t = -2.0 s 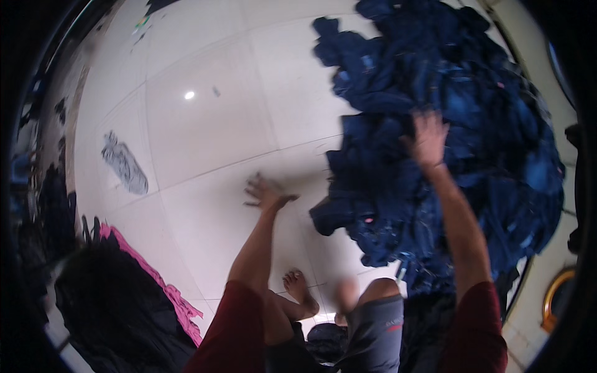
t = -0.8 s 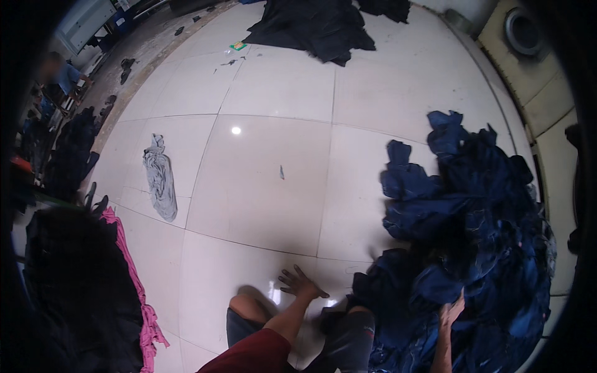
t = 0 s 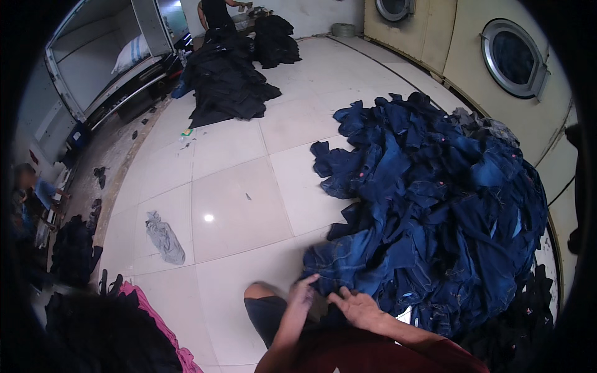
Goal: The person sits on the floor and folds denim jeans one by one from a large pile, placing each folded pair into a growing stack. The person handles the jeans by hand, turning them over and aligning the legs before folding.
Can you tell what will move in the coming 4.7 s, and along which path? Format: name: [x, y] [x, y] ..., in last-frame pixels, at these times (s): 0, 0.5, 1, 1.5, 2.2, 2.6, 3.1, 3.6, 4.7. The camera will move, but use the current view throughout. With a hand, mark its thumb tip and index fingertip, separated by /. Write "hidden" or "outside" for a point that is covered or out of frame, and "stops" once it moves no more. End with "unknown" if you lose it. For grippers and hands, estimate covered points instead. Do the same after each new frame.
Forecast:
blue jeans with pink tag: [340, 266] [307, 327] [237, 205] [235, 200] [274, 243] [274, 243] [274, 243] [274, 243] hidden
blue denim jeans: hidden hidden hidden hidden [359, 267] [316, 299] [246, 233] [207, 154] [281, 249]
left hand: [317, 276]/[311, 270] [270, 327]/[252, 263] [166, 165]/[158, 148] [211, 231]/[219, 217] [308, 263]/[310, 263] [293, 282]/[294, 264] [183, 223]/[174, 202] [150, 149]/[136, 131] [294, 231]/[293, 214]
right hand: [343, 310]/[331, 298] [306, 312]/[300, 291] [264, 131]/[255, 107] [279, 211]/[269, 209] [367, 297]/[361, 282] [327, 304]/[327, 254] [263, 190]/[262, 170] [240, 128]/[243, 115] [402, 156]/[399, 144]

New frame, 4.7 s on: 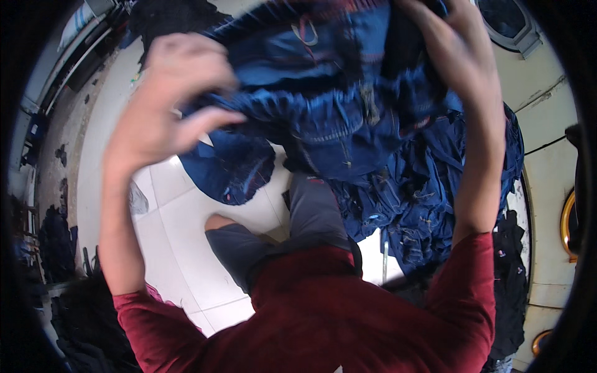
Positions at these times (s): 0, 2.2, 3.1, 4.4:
blue denim jeans: [331, 103] [122, 90] [225, 146] [225, 146]
blue denim jeans: hidden hidden [360, 212] [209, 192]
left hand: [226, 116]/[220, 87] [112, 122]/[106, 97] [287, 218]/[283, 207] [193, 232]/[186, 194]
right hand: outside [201, 47]/[203, 36] [384, 244]/[381, 213] [240, 179]/[229, 108]

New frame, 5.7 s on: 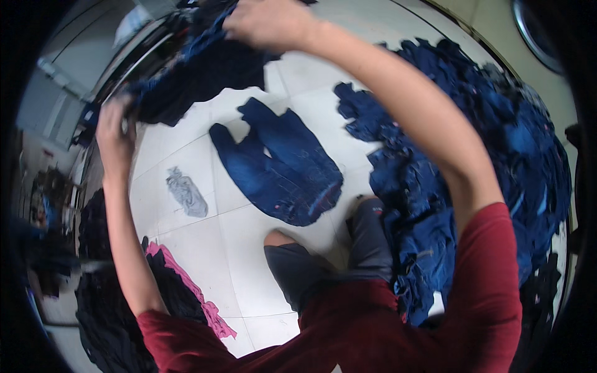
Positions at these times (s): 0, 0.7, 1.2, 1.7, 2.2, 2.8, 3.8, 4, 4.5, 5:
blue denim jeans: [196, 75] [256, 137] [256, 137] [256, 137] [256, 137] hidden hidden hidden hidden hidden
blue jeans with pink tag: hidden [415, 188] [328, 166] [266, 249] [193, 55] [281, 163] stops
blue denim jeans: hidden hidden hidden hidden hidden hidden [416, 138] [338, 136] [249, 55] [205, 90]
left hand: [132, 116]/[131, 103] [293, 255]/[289, 249] [335, 221]/[316, 195] [201, 261]/[183, 222] [106, 83]/[100, 68] [281, 244]/[276, 234] [393, 146]/[405, 3] [174, 113]/[199, 19] [93, 27]/[85, 25] [173, 166]/[169, 151]
right hand: [237, 39]/[238, 33] [409, 184]/[415, 182] [356, 185]/[384, 195] [311, 232]/[286, 212] outside [376, 185]/[380, 169] [547, 82]/[517, 32] unknown

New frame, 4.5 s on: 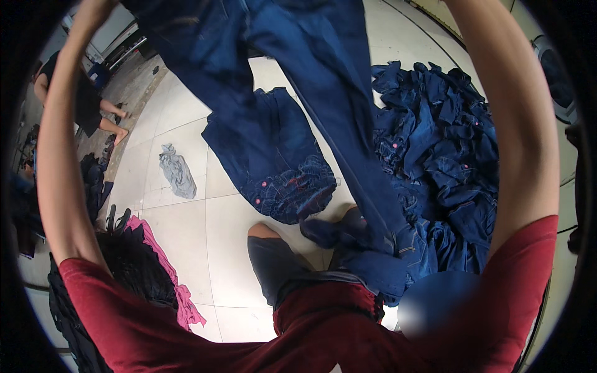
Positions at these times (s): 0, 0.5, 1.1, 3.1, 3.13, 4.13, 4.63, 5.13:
blue denim jeans: [271, 47] [219, 71] [277, 162] [277, 162] [277, 162] hidden hidden hidden
blue denim jeans: hidden hidden [410, 208] [208, 22] [205, 18] [290, 162] stops
blue jeans with pink tag: hidden hidden hidden hidden hidden hidden [378, 234] [333, 261]
blue jeans with pink tag: hidden hidden hidden hidden hidden [414, 273] [433, 182] [344, 220]
left hand: outside [175, 139]/[174, 123] [303, 239]/[301, 227] [106, 14]/outside [104, 12]/outside [297, 252]/[296, 243] [384, 200]/[372, 169] [332, 238]/[325, 222]

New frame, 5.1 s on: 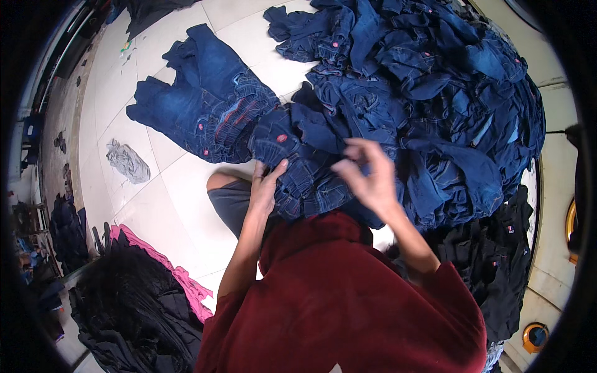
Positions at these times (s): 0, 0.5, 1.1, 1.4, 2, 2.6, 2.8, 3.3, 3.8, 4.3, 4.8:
blue jeans with pink tag: [303, 186] [293, 189] [262, 166] [289, 150] [244, 35] [88, 13] [95, 31] [203, 101] stops
blue jeans with pink tag: [294, 140] [358, 126] [377, 129] [318, 100] [219, 22] hidden [105, 9] hidden hidden hidden hidden
blue jeans with yellow stitching: hidden hidden hidden hidden hidden hidden hidden hidden [344, 194] [314, 141] [315, 169]
dark blue denim jeans: hidden hidden hidden hidden hidden hidden hidden hidden [349, 167] [355, 84] [316, 104]
left hand: [286, 164]/[275, 149] [256, 187]/[255, 187] [203, 156]/[216, 129] [260, 129]/[273, 110] [107, 141]/[97, 64] unknown
right hand: [346, 170]/[356, 142] [394, 121]/[387, 118] [399, 133]/[392, 131] [283, 210]/[297, 132] outside unknown

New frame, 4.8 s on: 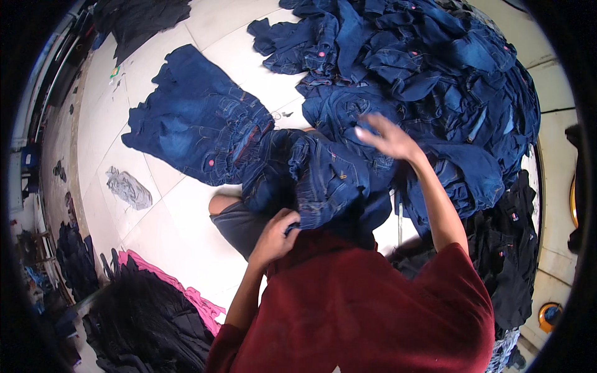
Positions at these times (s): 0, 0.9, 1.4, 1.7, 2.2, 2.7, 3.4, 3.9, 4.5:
blue jeans with yellow stitching: [312, 186] [174, 244] [153, 300] [140, 334] [141, 327] [154, 286] [223, 219] [234, 236] [238, 246]
dark blue denim jeans: [307, 122] [265, 152] [256, 180] [260, 190] [263, 176] [261, 167] [271, 273] [303, 259] [300, 255]
left hand: [301, 229]/[298, 221] [161, 299]/[161, 288] [140, 372]/[133, 361] outside [119, 345]/[118, 332] [117, 294]/[117, 283] [257, 230]/[253, 218] [282, 279]/[263, 247] [264, 305]/[266, 289]
right hand: [354, 140]/[360, 125] [277, 136]/[264, 116] [252, 161]/[271, 141] [258, 191]/[281, 181] [276, 146]/[276, 157] [261, 142]/[273, 135] [322, 285]/[314, 281] [293, 228]/[258, 234] [305, 218]/[261, 228]

